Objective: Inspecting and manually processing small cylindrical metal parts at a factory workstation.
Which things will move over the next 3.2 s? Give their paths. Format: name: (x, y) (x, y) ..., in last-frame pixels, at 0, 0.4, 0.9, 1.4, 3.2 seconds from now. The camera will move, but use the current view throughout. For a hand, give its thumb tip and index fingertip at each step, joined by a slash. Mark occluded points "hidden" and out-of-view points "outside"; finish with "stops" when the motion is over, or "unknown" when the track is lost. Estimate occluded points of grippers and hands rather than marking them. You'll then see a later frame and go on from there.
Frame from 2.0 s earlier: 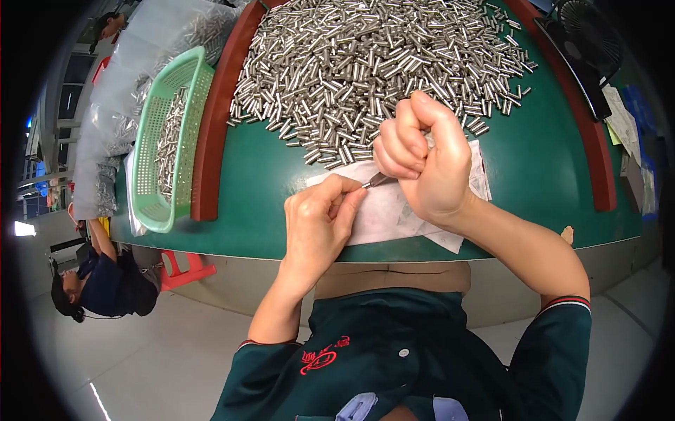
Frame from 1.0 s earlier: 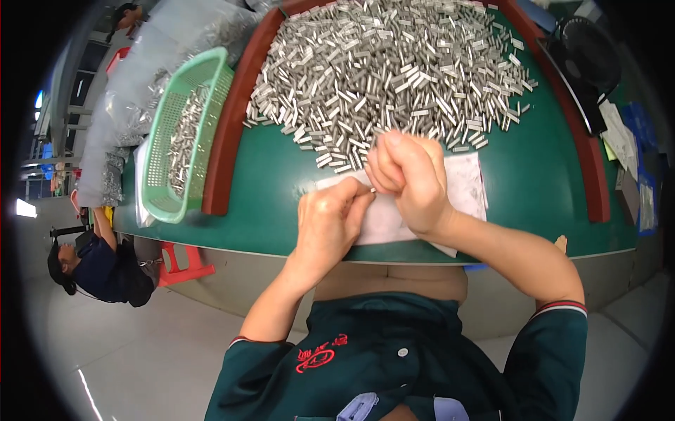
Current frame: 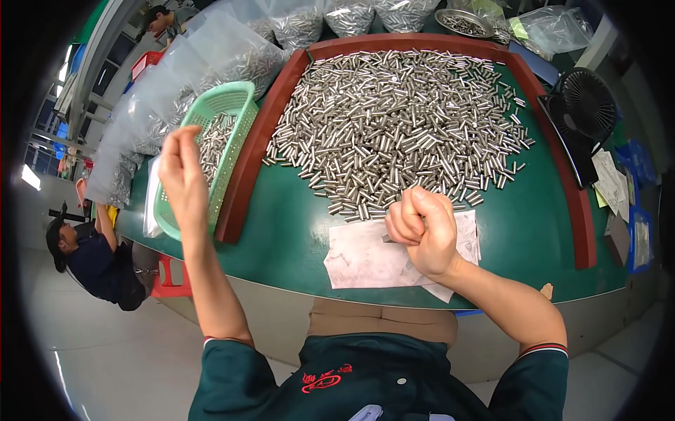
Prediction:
left hand: (195, 134)/(206, 130) (347, 135)/(343, 134) (377, 133)/(373, 129) (342, 125)/(337, 127) (378, 141)/(372, 135)

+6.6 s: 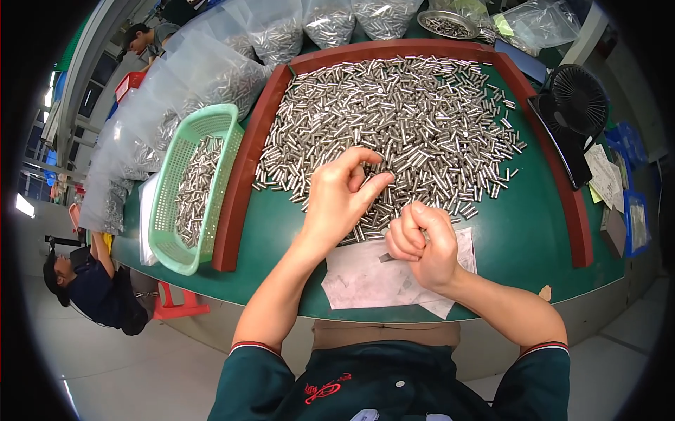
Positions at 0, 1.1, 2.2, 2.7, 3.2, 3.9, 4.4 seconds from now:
small cylindrical metal part: hidden (360, 163) (371, 258) (372, 257) (370, 259) hidden hidden
left hand: (379, 177)/(372, 167) (353, 163)/(365, 156) (364, 263)/(359, 263) (366, 264)/(361, 263) (363, 263)/(358, 262) (362, 179)/(345, 180) (343, 178)/(345, 178)
right hand: (413, 202)/(422, 243) (412, 205)/(422, 246) (417, 192)/(424, 233) (401, 212)/(411, 254) (393, 232)/(403, 265) (397, 230)/(411, 262) (400, 225)/(413, 259)

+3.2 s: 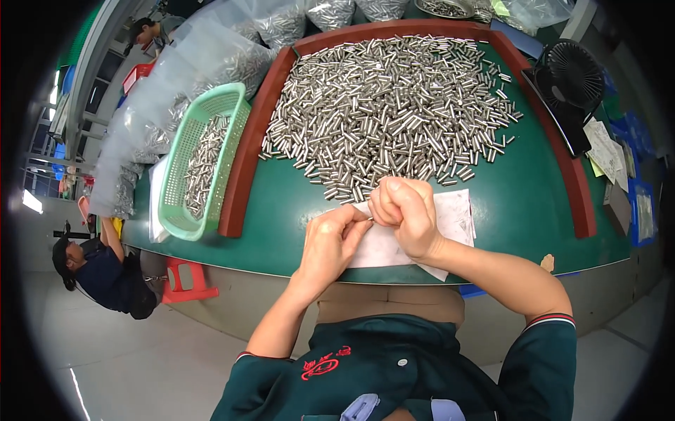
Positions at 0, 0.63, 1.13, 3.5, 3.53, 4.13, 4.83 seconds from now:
left hand: (363, 223)/(358, 222) (362, 142)/(346, 143) (342, 139)/(345, 139) (355, 173)/(356, 172) (358, 186)/(358, 185) (361, 228)/(352, 226) (360, 227)/(355, 230)
right hand: (388, 183)/(400, 218) (393, 181)/(407, 215) (395, 177)/(410, 212) (404, 163)/(415, 203) (406, 161)/(416, 201) (408, 151)/(417, 192) (404, 156)/(412, 197)

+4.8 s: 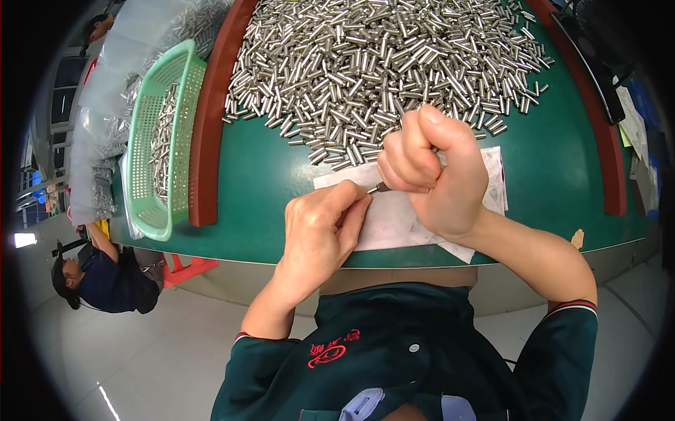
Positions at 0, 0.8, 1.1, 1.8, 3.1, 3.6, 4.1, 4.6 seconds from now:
metal deburring tool: (383, 186) (375, 201) (378, 197) (383, 190) (378, 190) (380, 190) (382, 192) (388, 176)
small cylindrical metal part: (370, 192) (363, 188) (360, 169) hidden hidden hidden hidden hidden
small cylindrical metal part: hidden hidden hidden hidden hidden (341, 92) (333, 93) (363, 186)
left hand: (359, 199)/(353, 204) (355, 196)/(345, 202) (349, 175)/(343, 173) (354, 100)/(335, 96) (307, 70)/(320, 96) (327, 92)/(346, 85) (324, 84)/(345, 91) (360, 191)/(352, 189)
right hand: (422, 105)/(436, 166) (377, 137)/(401, 189) (400, 144)/(419, 194) (409, 140)/(430, 191) (412, 136)/(433, 186) (414, 130)/(432, 185) (412, 130)/(434, 188) (433, 95)/(450, 151)

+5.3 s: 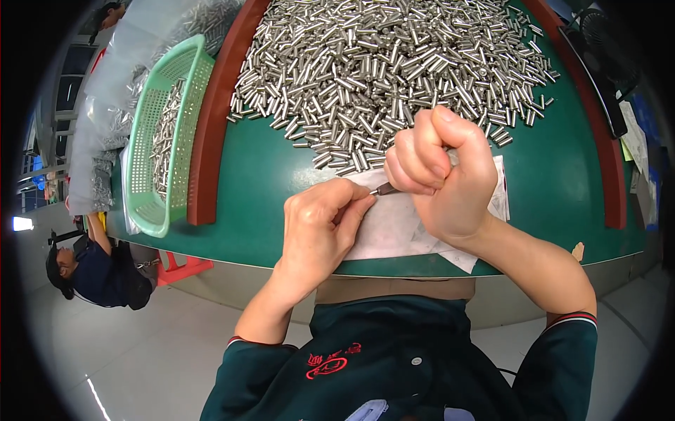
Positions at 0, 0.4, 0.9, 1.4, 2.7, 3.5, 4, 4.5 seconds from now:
small cylindrical metal part: (373, 193) (372, 193) (364, 176) (351, 97) hidden hidden hidden hidden
left hand: (364, 200)/(356, 200) (364, 200)/(357, 202) (354, 182)/(348, 184) (346, 89)/(364, 88) (381, 103)/(378, 91) (348, 93)/(368, 92) (321, 70)/(349, 95) (369, 86)/(376, 72)
right hand: (434, 112)/(446, 166) (403, 137)/(422, 196) (407, 161)/(415, 204) (410, 159)/(426, 205) (415, 155)/(430, 198) unknown

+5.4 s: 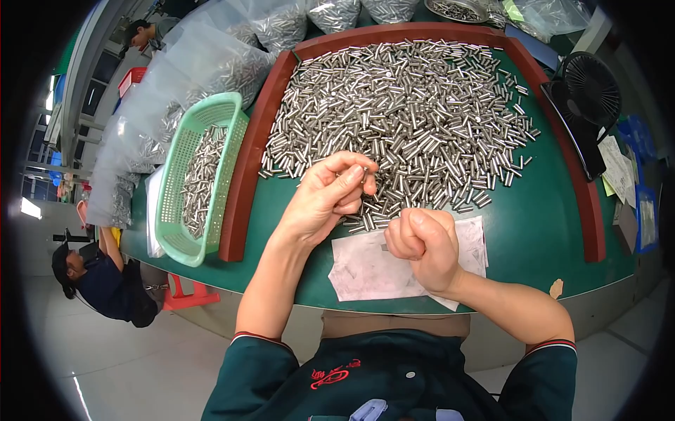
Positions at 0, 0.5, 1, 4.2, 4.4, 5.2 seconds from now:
small cylindrical metal part: (365, 169) (349, 169) hidden hidden hidden hidden
left hand: (355, 167)/(370, 166) (341, 156)/(364, 161) (366, 168)/(364, 175) (345, 156)/(368, 152) (331, 144)/(348, 165) (373, 160)/(371, 149)

